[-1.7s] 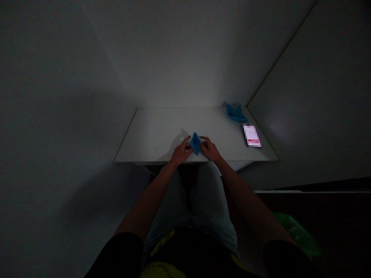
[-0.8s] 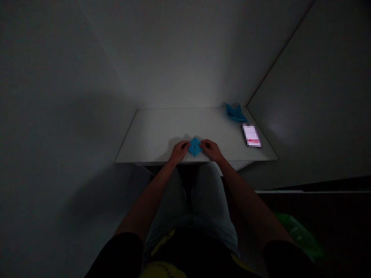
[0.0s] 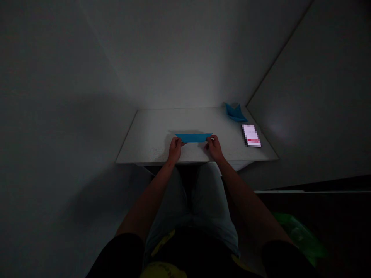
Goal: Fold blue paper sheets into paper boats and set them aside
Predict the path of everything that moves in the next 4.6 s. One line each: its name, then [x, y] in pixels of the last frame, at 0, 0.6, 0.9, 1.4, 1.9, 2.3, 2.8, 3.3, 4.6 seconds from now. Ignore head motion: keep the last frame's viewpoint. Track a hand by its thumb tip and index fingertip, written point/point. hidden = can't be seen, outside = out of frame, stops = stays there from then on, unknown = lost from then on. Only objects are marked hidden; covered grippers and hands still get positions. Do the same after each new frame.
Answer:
blue paper sheet (origami boat): [194, 138] [193, 142] [192, 143] [193, 144] [212, 130] [229, 120] [231, 120] [231, 121] [196, 143]
left hand: [181, 137]/[181, 140] [189, 142]/[186, 146] [178, 135]/[181, 143] [177, 136]/[180, 143] [178, 137]/[183, 141] [182, 139]/[185, 143] [184, 140]/[185, 143] [186, 141]/[186, 145] [186, 140]/[185, 139]
right hand: [207, 137]/[208, 139] [200, 143]/[205, 141] [205, 137]/[204, 146] [201, 146]/[201, 144] [223, 137]/[220, 136] [233, 128]/[233, 127] [227, 132]/[227, 133] [220, 131]/[223, 123] [201, 141]/[200, 141]

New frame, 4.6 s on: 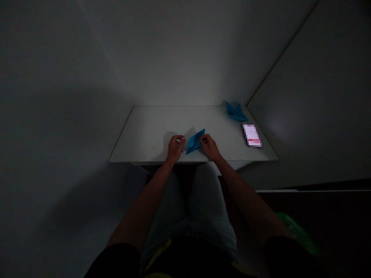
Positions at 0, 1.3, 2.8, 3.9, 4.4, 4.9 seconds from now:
blue paper sheet (origami boat): [195, 142] [191, 142] [196, 147] [197, 138] [199, 137] [200, 136]
left hand: [185, 138]/[183, 137] [187, 140]/[182, 132] [189, 144]/[189, 138] [191, 147]/[190, 139] [189, 145]/[187, 141] [185, 142]/[185, 142]
right hand: [200, 140]/[199, 140] [195, 146]/[195, 145] [202, 136]/[203, 138] [210, 130]/[207, 136] [214, 129]/[211, 137] [217, 129]/[213, 135]

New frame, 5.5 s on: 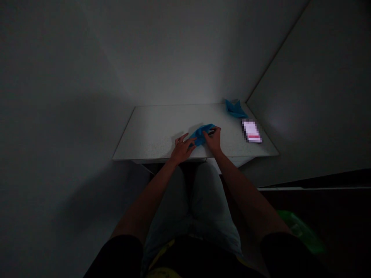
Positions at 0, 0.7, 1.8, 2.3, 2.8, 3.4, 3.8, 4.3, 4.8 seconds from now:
blue paper sheet (origami boat): [201, 134] [200, 132] [195, 138] [196, 138] [197, 138] [195, 134] [192, 131] [184, 133] [184, 133]
left hand: [195, 146]/[195, 146] [192, 141]/[194, 139] [189, 134]/[186, 128] [192, 136]/[189, 130] [192, 137]/[189, 129] [185, 133]/[185, 133] [174, 125]/[174, 127] [160, 122]/[158, 122] [188, 135]/[181, 129]
right hand: [204, 130]/[211, 129] [203, 132]/[207, 127] [198, 135]/[197, 137] [199, 134]/[198, 135] [200, 134]/[199, 135] [201, 133]/[200, 134] [201, 132]/[202, 136] [201, 131]/[202, 134] [199, 133]/[201, 129]

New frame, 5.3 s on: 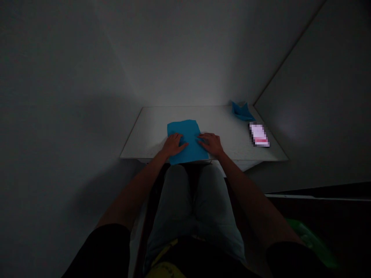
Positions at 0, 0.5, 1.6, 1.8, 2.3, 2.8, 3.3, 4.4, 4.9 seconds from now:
blue paper sheet (origami boat): [187, 141] [181, 140] [182, 141] [171, 140] [154, 137] [152, 135] stops
blue paper sheet (origami boat): [242, 114] [242, 114] [242, 114] [242, 114] [241, 112] [209, 123] [190, 139] [196, 139] [193, 141]
left hand: [187, 144]/[183, 136] [182, 141]/[178, 131] [184, 146]/[179, 132] [171, 143]/[170, 132] [158, 149]/[160, 139] [175, 138]/[169, 128] [182, 137]/[180, 129] [189, 143]/[189, 140] [192, 143]/[188, 140]
right hand: [198, 140]/[197, 137] [193, 148]/[193, 142] [191, 134]/[194, 125] [202, 132]/[204, 123] [233, 123]/[236, 125] [216, 136]/[211, 132] [198, 148]/[195, 147] [201, 139]/[202, 135] [196, 143]/[197, 138]

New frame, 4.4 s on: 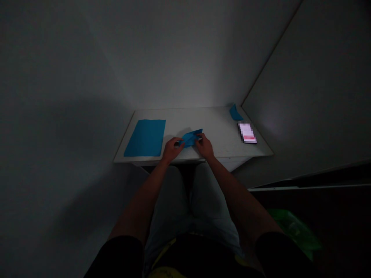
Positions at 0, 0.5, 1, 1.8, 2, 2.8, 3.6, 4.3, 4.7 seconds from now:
left hand: [184, 143]/[184, 141] [187, 143]/[182, 141] [187, 144]/[182, 140] [186, 145]/[187, 140] [186, 143]/[188, 137] [187, 142]/[190, 138] [185, 144]/[187, 139] [190, 139]/[189, 136] [180, 128]/[181, 130]
right hand: [195, 140]/[196, 135] [190, 144]/[191, 138] [193, 138]/[194, 140] [197, 138]/[197, 140] [198, 137]/[199, 141] [201, 137]/[202, 142] [194, 139]/[197, 138] [194, 141]/[193, 141] [197, 137]/[196, 139]

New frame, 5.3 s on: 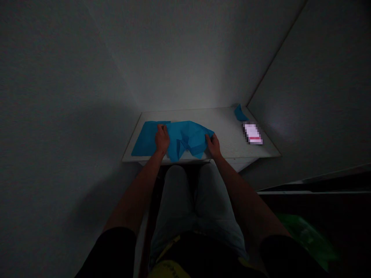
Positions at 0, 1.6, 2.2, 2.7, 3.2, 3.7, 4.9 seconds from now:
blue paper sheet (origami boat): [187, 139] [193, 131] [187, 131] [185, 135] [152, 134] [153, 139] [153, 139]
left hand: [165, 126]/[166, 127] [181, 128]/[184, 129] [171, 129]/[175, 129] [157, 141]/[159, 146] [151, 150]/[151, 152] [158, 154]/[152, 154] [188, 149]/[186, 145]

